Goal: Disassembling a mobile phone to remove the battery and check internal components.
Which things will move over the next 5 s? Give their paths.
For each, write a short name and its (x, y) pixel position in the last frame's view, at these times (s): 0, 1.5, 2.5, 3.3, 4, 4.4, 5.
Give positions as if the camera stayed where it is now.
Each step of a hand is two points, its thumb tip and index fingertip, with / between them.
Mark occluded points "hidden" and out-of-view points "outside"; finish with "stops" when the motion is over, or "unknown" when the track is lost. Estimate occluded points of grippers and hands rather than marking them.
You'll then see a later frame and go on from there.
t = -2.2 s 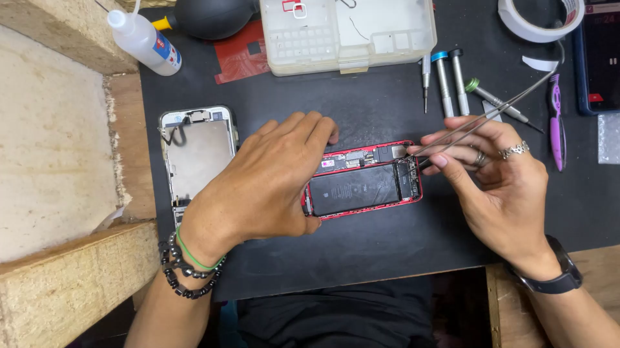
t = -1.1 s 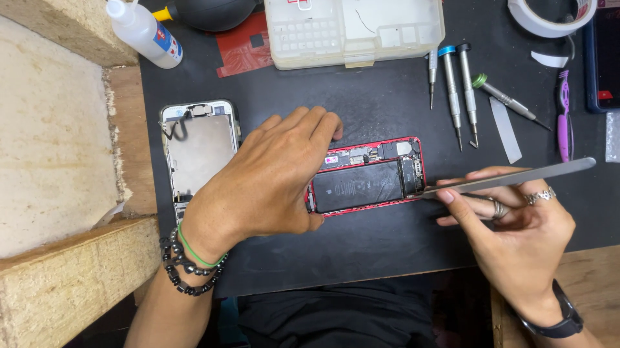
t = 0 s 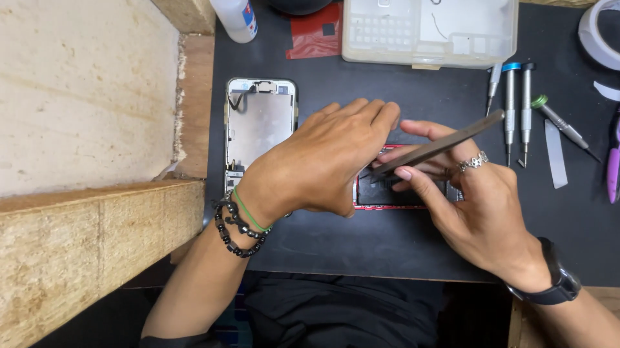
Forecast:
red opened phone body: (399, 178) (408, 178) (413, 175) stops
long metal tweezers: (438, 146) (572, 167) (573, 190) (555, 191) (553, 204) (557, 216) (558, 209)
left hand: (340, 197)/(381, 142) (376, 213)/(386, 138) (378, 212)/(394, 142) (377, 215)/(394, 141) (378, 214)/(393, 142) (378, 213)/(395, 141) (378, 215)/(390, 148)
right hand: (402, 174)/(408, 125) (545, 172)/(535, 154) (551, 172)/(560, 189) (556, 190)/(564, 181) (521, 192)/(538, 199) (518, 201)/(539, 208) (531, 192)/(550, 202)

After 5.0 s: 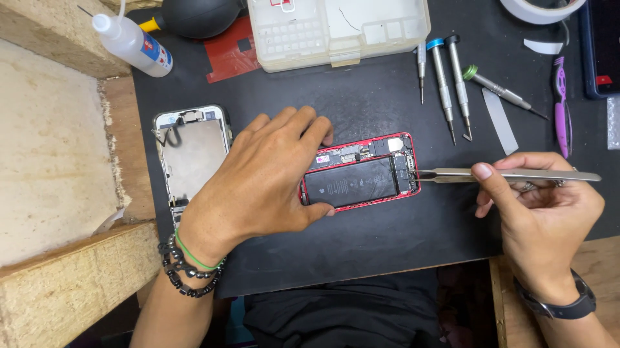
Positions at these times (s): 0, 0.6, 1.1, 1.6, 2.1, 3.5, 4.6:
long metal tweezers: (506, 175) (510, 182) (517, 174) (514, 174) (508, 174) (471, 145) (493, 140)
left hand: (330, 219)/(322, 152) (324, 224)/(319, 154) (325, 218)/(323, 166) (325, 227)/(326, 178) (313, 217)/(322, 170) (335, 209)/(324, 173) (332, 218)/(326, 170)
right hand: (478, 163)/(498, 169) (476, 165)/(501, 178) (495, 156)/(521, 171) (485, 162)/(520, 170) (469, 161)/(503, 173) (446, 133)/(452, 143) (463, 126)/(464, 140)

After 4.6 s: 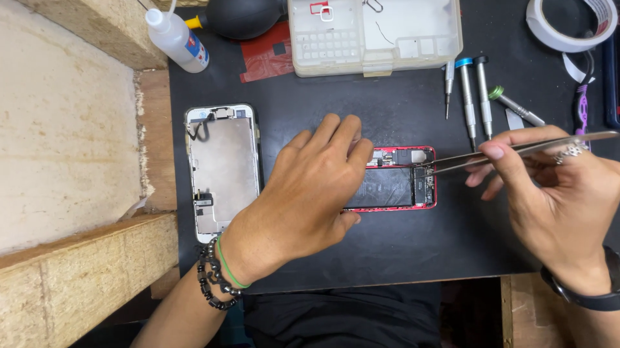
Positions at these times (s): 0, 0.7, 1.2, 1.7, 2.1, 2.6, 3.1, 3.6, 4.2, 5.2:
long metal tweezers: (518, 152) (503, 216) (500, 210) (498, 205) (505, 199) (520, 195) (522, 193) (525, 191) stops
left hand: (351, 218)/(352, 169) (349, 207)/(353, 168) (347, 200)/(360, 168) (344, 200)/(360, 172) (344, 200)/(364, 168) (339, 209)/(346, 163) (321, 207)/(332, 159) (319, 206)/(345, 148) (342, 229)/(351, 151) (363, 222)/(349, 161)
right hand: (490, 137)/(489, 150) (476, 200)/(484, 210) (482, 188)/(485, 209) (489, 187)/(481, 188) (489, 206)/(490, 191) (497, 188)/(497, 189) (535, 184)/(517, 186) (528, 182)/(512, 189) (531, 182)/(516, 188) (533, 180)/(517, 183)

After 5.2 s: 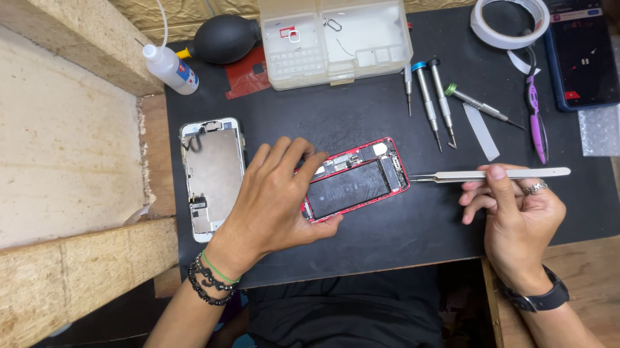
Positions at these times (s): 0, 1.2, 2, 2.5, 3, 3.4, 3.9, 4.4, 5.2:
long metal tweezers: (491, 175) (523, 144) (516, 149) (510, 143) (506, 136) (451, 183) (433, 185) (423, 164) (424, 202)
right hand: (494, 166)/(482, 171) (519, 148)/(534, 128) (496, 141)/(513, 135) (496, 134)/(513, 132) (480, 143)/(482, 125) (459, 195)/(430, 167) (446, 193)/(426, 180) (439, 173)/(427, 155) (433, 203)/(429, 186)

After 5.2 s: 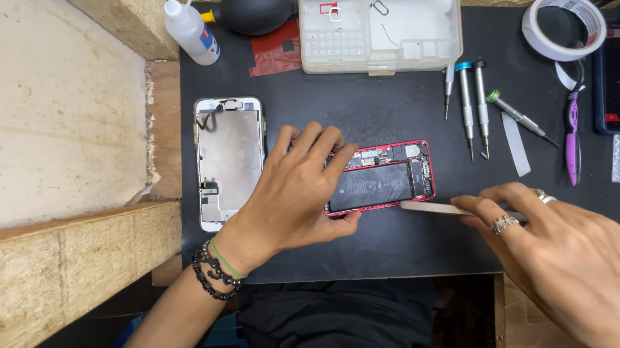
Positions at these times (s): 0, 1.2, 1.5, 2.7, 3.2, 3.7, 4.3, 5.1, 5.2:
long metal tweezers: (457, 211) (438, 160) (437, 160) (426, 145) (426, 137) (428, 136) (445, 132) (465, 190) (464, 191)
left hand: (361, 208)/(348, 152) (359, 209)/(347, 157) (360, 210)/(348, 154) (359, 211)/(348, 152) (358, 210)/(348, 153) (357, 209)/(356, 154) (359, 211)/(363, 165) stops
right hand: (467, 213)/(465, 194) (485, 161)/(446, 150) (494, 154)/(447, 148) (462, 130)/(433, 128) (463, 119)/(430, 119) (464, 128)/(431, 122) (480, 125)/(443, 120) (485, 191)/(469, 174) (482, 190)/(468, 175)

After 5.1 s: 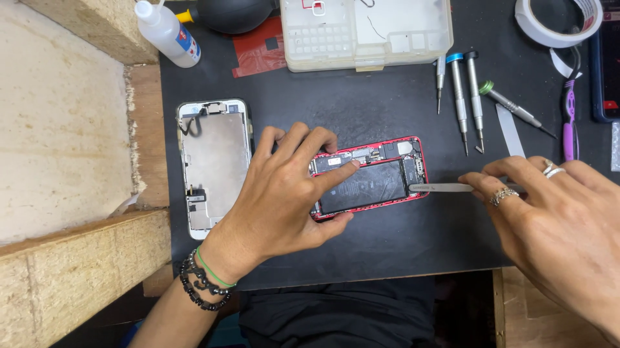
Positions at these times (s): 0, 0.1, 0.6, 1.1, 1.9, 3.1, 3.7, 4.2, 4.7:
long metal tweezers: (463, 188) (462, 189) (472, 193) (471, 195) (465, 196) (461, 195) (463, 200) stops
left hand: (353, 212)/(355, 167) (353, 214)/(354, 168) (353, 222)/(343, 170) (348, 234)/(339, 173) (345, 221)/(340, 171) (350, 220)/(343, 173) (352, 218)/(343, 177) (354, 217)/(342, 174) (358, 215)/(346, 169)
right hand: (484, 189)/(468, 171) (481, 188)/(466, 172) (490, 194)/(472, 178) (488, 198)/(470, 182) (477, 201)/(471, 192) (473, 197)/(471, 197) (494, 203)/(468, 201) (475, 205)/(468, 203) (471, 207)/(472, 204)

